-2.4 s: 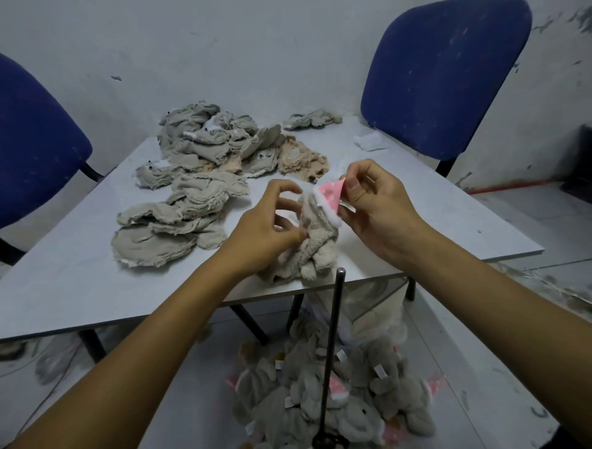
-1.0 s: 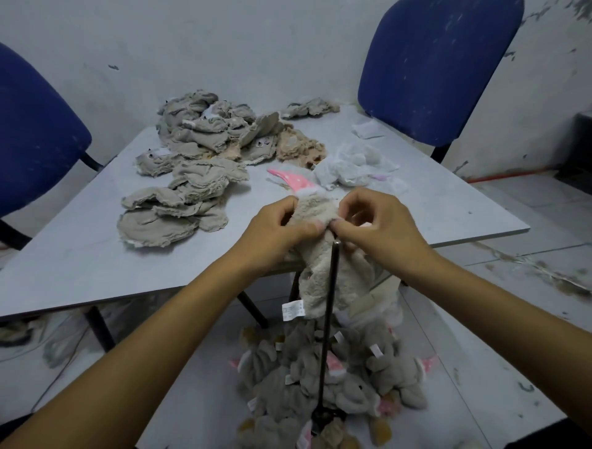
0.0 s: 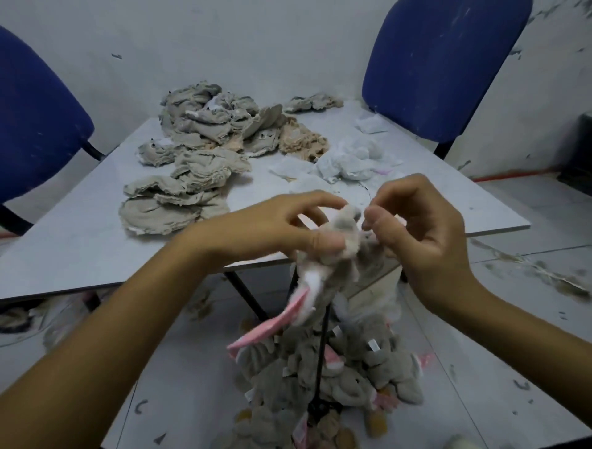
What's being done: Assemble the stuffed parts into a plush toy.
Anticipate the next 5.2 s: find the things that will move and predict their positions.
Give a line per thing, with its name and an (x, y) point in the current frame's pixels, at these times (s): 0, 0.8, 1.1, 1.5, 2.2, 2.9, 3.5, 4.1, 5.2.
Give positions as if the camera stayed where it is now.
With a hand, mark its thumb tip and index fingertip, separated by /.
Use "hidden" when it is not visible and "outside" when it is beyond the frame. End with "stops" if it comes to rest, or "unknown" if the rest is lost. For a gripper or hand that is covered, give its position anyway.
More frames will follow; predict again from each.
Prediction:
grey plush toy skin with pink hat: (331, 257) (340, 253) (332, 246) (332, 262) (326, 272) (330, 252) (332, 277) (328, 266) (323, 258)
left hand: (344, 240)/(351, 216) (333, 267)/(347, 236) (304, 260)/(323, 232) (337, 281)/(350, 249) (341, 288)/(342, 261) (335, 222)/(331, 215) (330, 286)/(339, 266) (323, 262)/(306, 252) (316, 261)/(314, 240)
right hand: (367, 215)/(367, 209) (338, 255)/(331, 217) (343, 234)/(347, 204) (327, 261)/(339, 227) (329, 272)/(332, 277) (330, 236)/(350, 217) (338, 262)/(344, 251) (342, 267)/(341, 239) (344, 245)/(350, 229)

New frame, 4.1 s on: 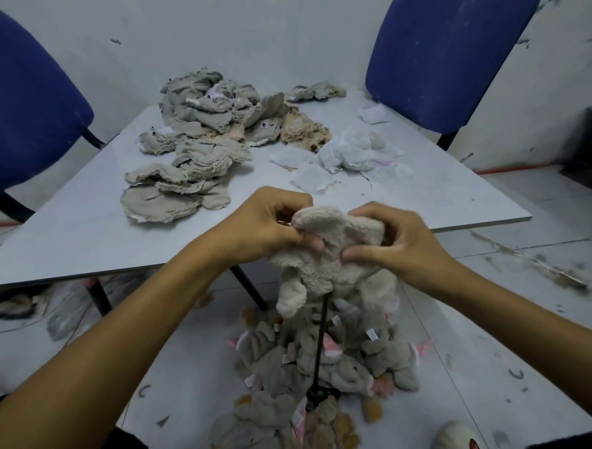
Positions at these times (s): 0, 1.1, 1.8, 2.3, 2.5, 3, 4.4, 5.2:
grey plush toy skin with pink hat: (328, 255) (324, 247) (325, 243) (319, 260) (313, 268) (320, 160) (303, 218) (299, 165)
left hand: (324, 250)/(307, 240) (317, 248)/(314, 228) (319, 243)/(307, 230) (339, 249)/(326, 233) (334, 260)/(326, 247) (280, 138)/(290, 125) (310, 217)/(313, 169) (293, 174)/(300, 165)
right hand: (342, 255)/(342, 228) (344, 234)/(351, 217) (342, 239)/(349, 195) (332, 258)/(342, 246) (329, 271)/(336, 258) (352, 158)/(357, 142) (311, 242)/(298, 183) (320, 173)/(331, 164)

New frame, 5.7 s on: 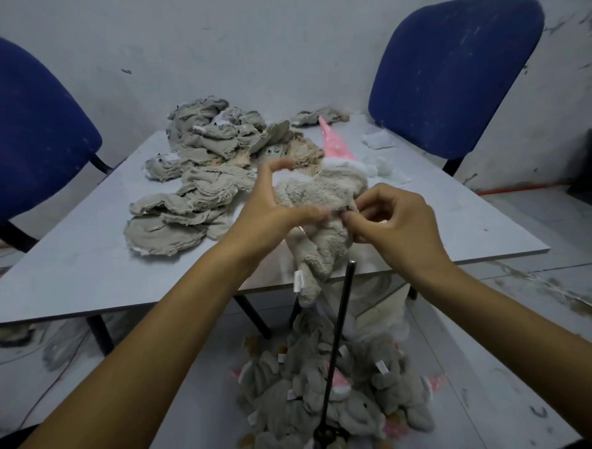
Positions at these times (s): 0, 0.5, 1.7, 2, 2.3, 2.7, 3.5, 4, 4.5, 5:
grey plush toy skin with pink hat: (324, 213) (353, 255) (345, 307) (350, 291) (342, 266) (335, 283) (340, 266) (344, 298) (361, 289) (338, 305)
left hand: (324, 213)/(303, 174) (316, 264)/(328, 263) (336, 291)/(349, 302) (319, 276)/(334, 265) (320, 279)/(332, 244) (313, 297)/(312, 295) (319, 270)/(323, 260) (338, 306)/(345, 259) (353, 309)/(349, 263) (322, 319)/(331, 290)
right hand: (343, 215)/(350, 216) (369, 275)/(375, 263) (358, 320)/(346, 308) (372, 281)/(368, 261) (346, 239)/(353, 220) (345, 306)/(337, 254) (356, 277)/(365, 237) (354, 314)/(347, 247) (358, 268)/(362, 209) (353, 288)/(347, 226)

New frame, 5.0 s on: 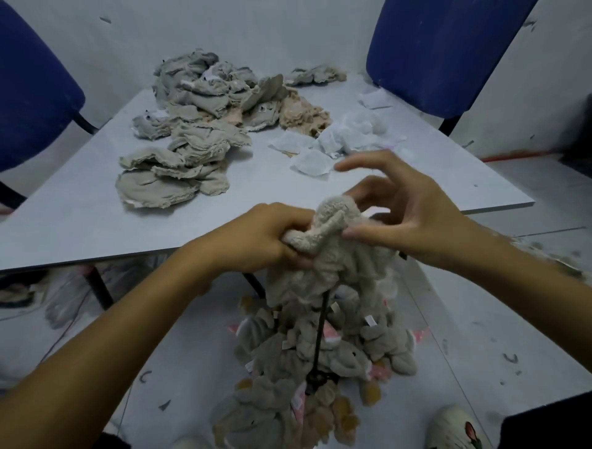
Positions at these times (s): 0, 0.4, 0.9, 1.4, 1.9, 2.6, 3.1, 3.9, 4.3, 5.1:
grey plush toy skin with pink hat: (328, 248) (335, 241) (328, 248) (299, 144) (288, 216) (304, 199) (303, 208) (300, 214) (293, 220) (289, 216)
small white filling pouch: (312, 163) (312, 163) (312, 163) (312, 163) (312, 163) (331, 149) (345, 138) (322, 154) (309, 169) (311, 175)
left hand: (314, 264)/(322, 238) (332, 228)/(330, 201) (323, 251)/(314, 238) (260, 119)/(261, 113) (279, 194)/(298, 184) (290, 158)/(282, 164) (292, 174)/(290, 185) (296, 179)/(300, 181) (294, 181)/(302, 182) (293, 180)/(297, 173)
right hand: (343, 230)/(338, 169) (351, 250)/(346, 205) (335, 256)/(344, 238) (351, 146)/(350, 123) (323, 194)/(295, 175) (331, 179)/(331, 171) (345, 147)/(351, 140) (320, 142)/(315, 140) (306, 170)/(303, 140) (299, 178)/(301, 173)

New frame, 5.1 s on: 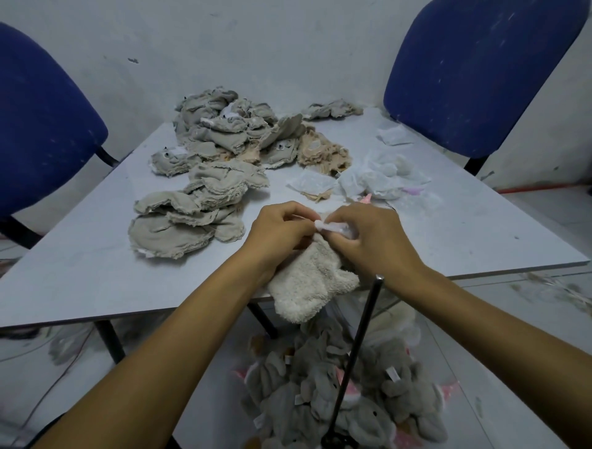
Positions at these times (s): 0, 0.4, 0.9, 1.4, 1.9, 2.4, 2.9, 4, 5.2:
grey plush toy skin with pink hat: (310, 270) (312, 269) (313, 267) (309, 270) (311, 268) (304, 262) (304, 259) (316, 259) (321, 247)
small white filling pouch: (335, 228) (339, 234) (339, 232) (336, 241) (333, 233) (321, 234) (310, 235) hidden hidden
left hand: (314, 230)/(320, 224) (315, 223)/(314, 218) (314, 218)/(313, 214) (315, 219)/(314, 214) (315, 217)/(313, 212) (307, 215)/(307, 210) (305, 214)/(306, 210) (324, 231)/(333, 224) (331, 236)/(327, 225)
right hand: (321, 229)/(324, 223) (325, 235)/(325, 219) (330, 234)/(329, 216) (321, 238)/(316, 232) (316, 231)/(318, 221) (311, 238)/(301, 225) (307, 233)/(299, 220) (324, 241)/(336, 245) (343, 217)/(354, 239)

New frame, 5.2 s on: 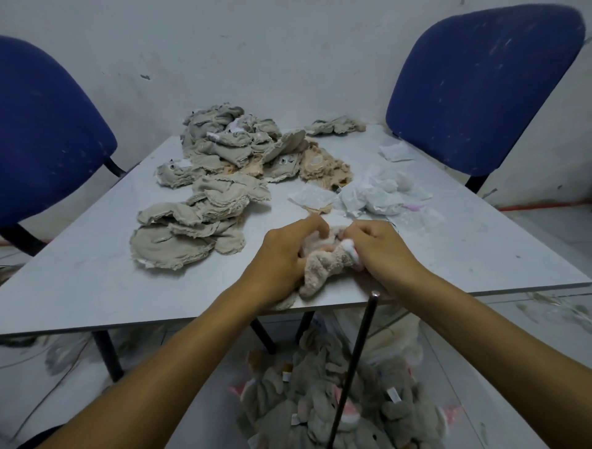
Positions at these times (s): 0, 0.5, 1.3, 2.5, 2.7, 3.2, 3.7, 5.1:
grey plush toy skin with pink hat: (319, 261) (306, 263) (303, 259) (304, 264) (307, 268) (318, 266) (316, 268) (297, 273)
small white filling pouch: hidden (291, 235) (286, 232) (311, 249) (315, 252) hidden hidden hidden
small white filling pouch: (352, 199) (352, 199) (352, 199) (352, 199) (350, 195) (339, 220) (347, 219) (318, 242)
left hand: (329, 250)/(325, 239) (303, 235)/(298, 225) (300, 235)/(292, 224) (306, 230)/(316, 227) (307, 228)/(308, 235) (310, 233)/(317, 227) (311, 232)/(329, 241) (297, 231)/(298, 221)
right hand: (342, 232)/(352, 254) (313, 255)/(329, 269) (308, 246)/(327, 261) (316, 239)/(316, 235) (338, 231)/(330, 227) (346, 206)/(345, 209) (330, 216)/(330, 199) (311, 246)/(312, 250)

